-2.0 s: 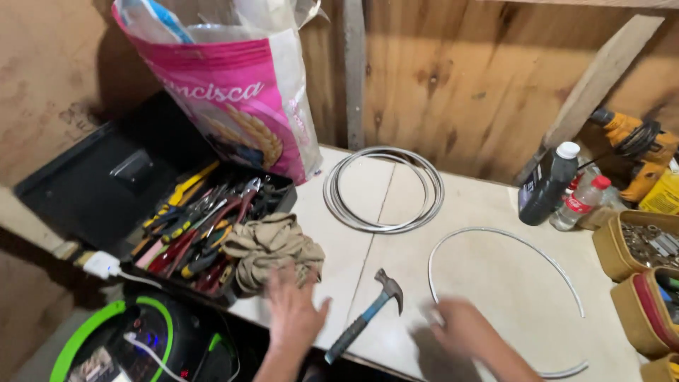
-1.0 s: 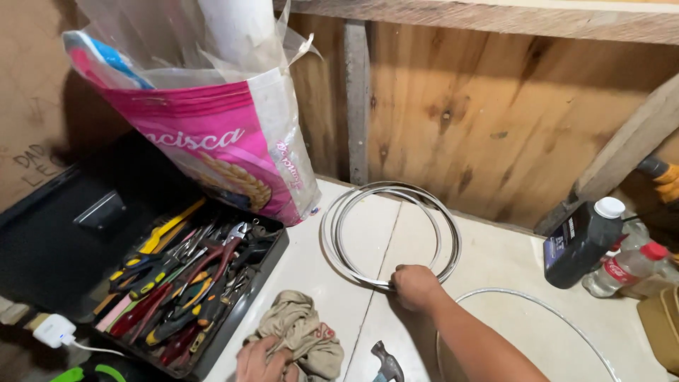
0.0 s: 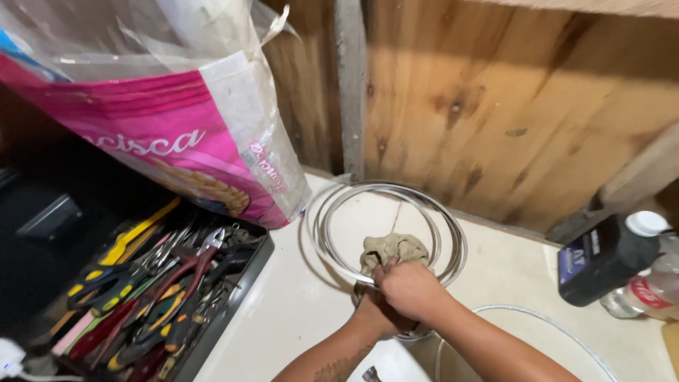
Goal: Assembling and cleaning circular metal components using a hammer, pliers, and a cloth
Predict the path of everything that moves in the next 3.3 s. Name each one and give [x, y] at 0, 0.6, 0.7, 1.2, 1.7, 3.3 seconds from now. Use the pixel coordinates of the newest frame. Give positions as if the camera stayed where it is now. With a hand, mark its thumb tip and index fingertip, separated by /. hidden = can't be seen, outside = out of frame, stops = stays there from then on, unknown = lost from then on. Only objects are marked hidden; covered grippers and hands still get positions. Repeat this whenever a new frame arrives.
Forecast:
beige cloth rag: [394, 258] [392, 254] [393, 256] [392, 249] [353, 210] outside
bundle of metal rings: [386, 236] [382, 234] [386, 238] [415, 206] [421, 206] [371, 292]
left hand: [416, 288]/[412, 275] [398, 271]/[395, 274] [395, 273]/[393, 276] [432, 287]/[431, 256] [390, 221]/[373, 197] outside
right hand: [392, 283]/[389, 276] [385, 288]/[381, 282] [384, 287]/[380, 281] [420, 264]/[420, 247] [445, 275]/[440, 258] outside

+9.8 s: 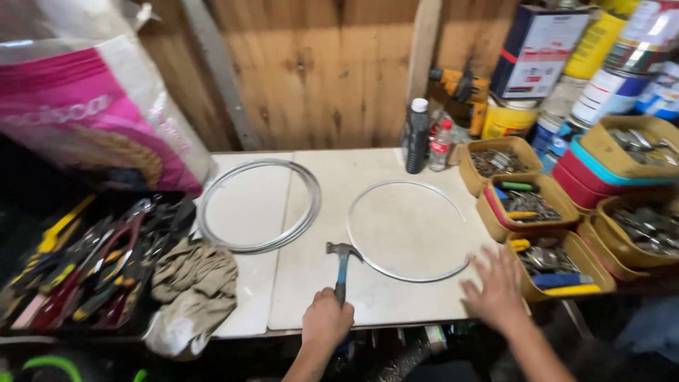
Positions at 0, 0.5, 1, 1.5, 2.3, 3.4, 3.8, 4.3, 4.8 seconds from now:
beige cloth rag: [192, 294] [192, 294] [194, 288] [244, 303] [339, 291] [352, 273] [318, 272] [345, 281] [356, 292]
blue-handled claw hammer: [342, 278] [255, 218] [101, 265] stops
open metal ring: [410, 230] [410, 230] [411, 233] [367, 204] [392, 217] stops
left hand: [344, 305]/[334, 302] [267, 241]/[253, 242] [235, 308]/[221, 297] [271, 338]/[270, 322] [353, 298]/[351, 298] [336, 266]/[338, 261] [309, 261]/[320, 284] [360, 308]/[349, 319] [355, 267]/[352, 278]
right hand: [462, 284]/[471, 255] [447, 311]/[449, 292] [417, 290]/[418, 273] [356, 236]/[355, 232] [349, 278]/[332, 284] [364, 256]/[355, 275] [369, 268]/[349, 242] [363, 246]/[344, 252] [365, 253]/[340, 247]

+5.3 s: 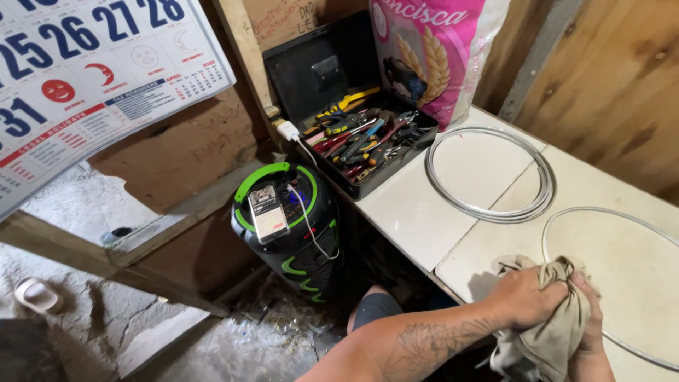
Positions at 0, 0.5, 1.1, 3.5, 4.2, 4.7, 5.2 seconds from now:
beige cloth rag: [546, 324] [545, 300] [538, 297] [394, 194] [394, 203] stops
bundle of metal rings: [490, 174] [490, 174] [490, 174] [490, 174] [492, 170] [489, 183] [500, 201]
open metal ring: [624, 289] [624, 289] [624, 289] [624, 289] [624, 289] [624, 289] [647, 295]
left hand: [567, 283]/[554, 297] [599, 319]/[564, 284] [585, 276]/[557, 279] [428, 232]/[417, 213] [503, 226]/[502, 210] [500, 240]/[497, 233] [507, 255]/[509, 248]
right hand: [578, 278]/[553, 270] [574, 283]/[547, 276] [545, 276]/[573, 267] unknown

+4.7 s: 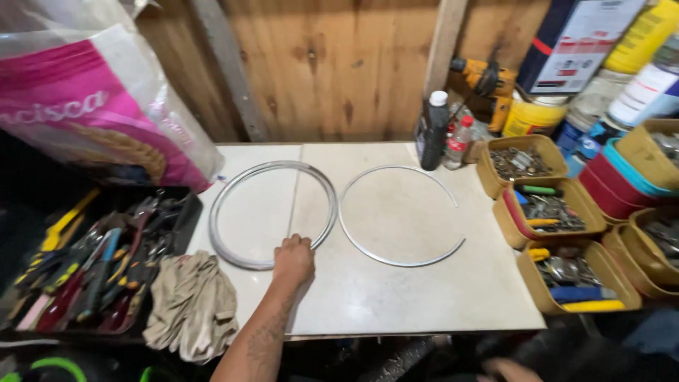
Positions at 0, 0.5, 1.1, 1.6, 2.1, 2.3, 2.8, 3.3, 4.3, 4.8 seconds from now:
bundle of metal rings: [273, 214] [284, 230] [344, 288] [311, 293] [386, 264] [392, 251] [393, 251] [396, 256] [402, 256] [398, 260]
open metal ring: [401, 215] [412, 220] [440, 224] [310, 200] [280, 186] stops
open metal ring: hidden hidden hidden hidden hidden hidden hidden [400, 224] [374, 240] [346, 231]
left hand: [313, 253]/[308, 248] [320, 266]/[318, 261] [363, 359]/[358, 349] [320, 370]/[325, 368] [416, 330]/[408, 325] [431, 317]/[414, 298] [335, 264]/[320, 257] [351, 260]/[342, 246] [317, 264]/[309, 248] [289, 262]/[281, 247]
right hand: [474, 368]/[476, 353] [412, 278]/[414, 262] [455, 283]/[448, 269] [369, 238]/[381, 196] [481, 276]/[468, 285] [485, 283]/[484, 283] [437, 265]/[452, 260] [477, 262]/[476, 257] [415, 284]/[427, 290] [454, 261]/[457, 268]

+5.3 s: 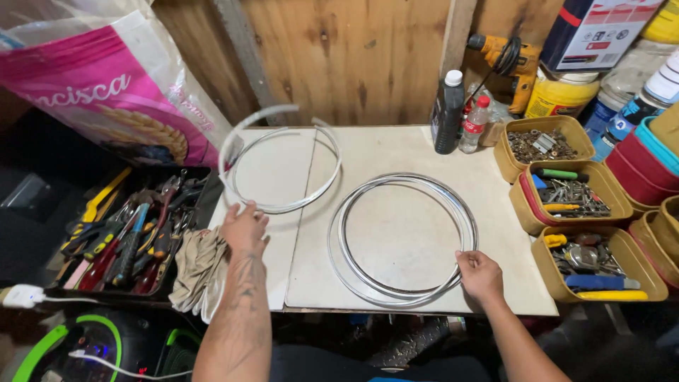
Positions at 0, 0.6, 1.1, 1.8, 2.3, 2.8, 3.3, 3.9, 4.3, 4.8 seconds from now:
bundle of metal rings: [404, 240] [403, 235] [408, 233] [405, 234] [414, 235] [409, 236] [384, 263] [388, 263] [385, 260] [394, 252]
thin metal ring: hidden hidden [451, 241] [558, 245] [554, 248] [561, 268] [588, 270] [583, 273] [583, 270] [574, 269]
thin metal ring: hidden hidden hidden hidden [490, 214] [556, 279] [577, 277] [571, 282] [569, 279] [562, 276]
left hand: [254, 205]/[239, 207] [335, 249]/[327, 246] [351, 250]/[340, 252] [339, 229]/[333, 233] [515, 283]/[505, 260] [425, 309]/[418, 272] [376, 341]/[375, 328] [394, 337]/[385, 336] [393, 334]/[386, 333] [399, 273]/[400, 269]
right hand: [462, 253]/[463, 256] [458, 256]/[464, 256] [525, 245]/[524, 245] [619, 263]/[603, 255] [579, 265]/[556, 243] [632, 283]/[609, 266] [671, 285]/[624, 251] [645, 279]/[609, 253] [642, 274]/[605, 250] [613, 275]/[588, 249]

